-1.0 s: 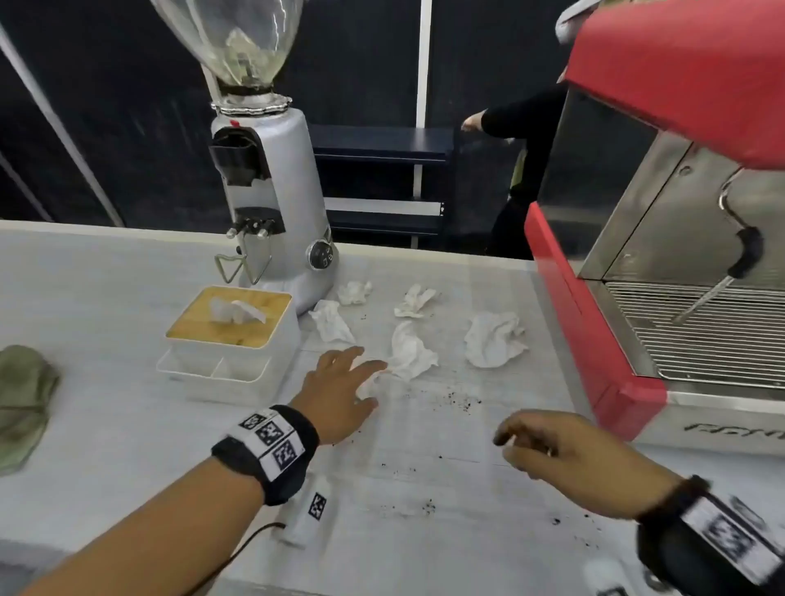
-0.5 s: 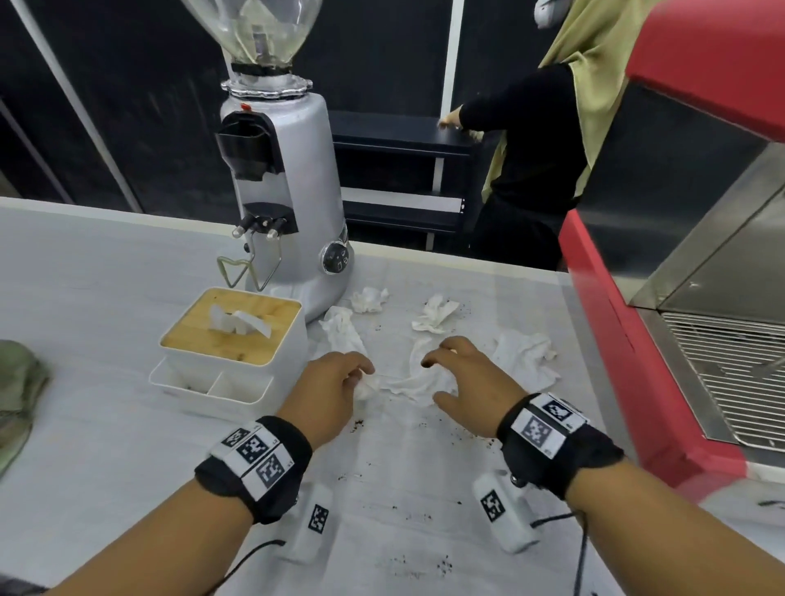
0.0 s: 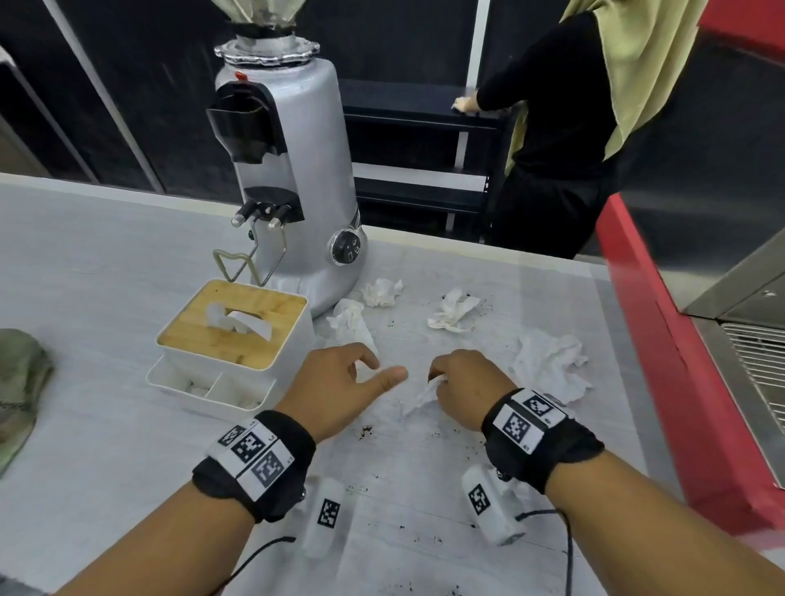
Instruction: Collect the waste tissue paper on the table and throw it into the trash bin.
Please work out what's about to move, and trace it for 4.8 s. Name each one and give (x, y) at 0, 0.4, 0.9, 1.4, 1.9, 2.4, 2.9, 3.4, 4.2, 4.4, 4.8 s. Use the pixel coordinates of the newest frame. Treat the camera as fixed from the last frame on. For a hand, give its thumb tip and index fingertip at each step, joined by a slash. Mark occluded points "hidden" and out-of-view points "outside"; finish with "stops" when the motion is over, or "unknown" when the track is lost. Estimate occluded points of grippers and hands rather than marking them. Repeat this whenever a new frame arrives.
crumpled white tissue: (424, 394) (481, 383) (552, 377) hidden hidden hidden hidden hidden hidden hidden hidden
large crumpled white tissue: (549, 365) (549, 365) (549, 365) (532, 367) (518, 372) (480, 374) (482, 377) (639, 540) hidden hidden hidden
small crumpled white tissue: (381, 292) (381, 292) (381, 292) (381, 292) (390, 286) (396, 299) (404, 313) (568, 404) hidden hidden hidden
stained crumpled white tissue: (454, 311) (454, 311) (454, 311) (454, 311) (454, 311) (454, 313) (478, 328) (695, 483) hidden hidden hidden
left hand: (402, 367)/(381, 367) (401, 340)/(362, 289) (392, 346)/(374, 322) (405, 317)/(379, 329) (406, 290)/(394, 269) (389, 299)/(388, 303) (417, 316)/(413, 317) (592, 428)/(611, 434) unknown
right hand: (446, 379)/(429, 380) (459, 375)/(499, 395) (532, 381)/(532, 350) (522, 384)/(541, 352) (515, 330)/(551, 367) (454, 334)/(462, 293) (463, 331)/(473, 322) (660, 467)/(674, 465) unknown

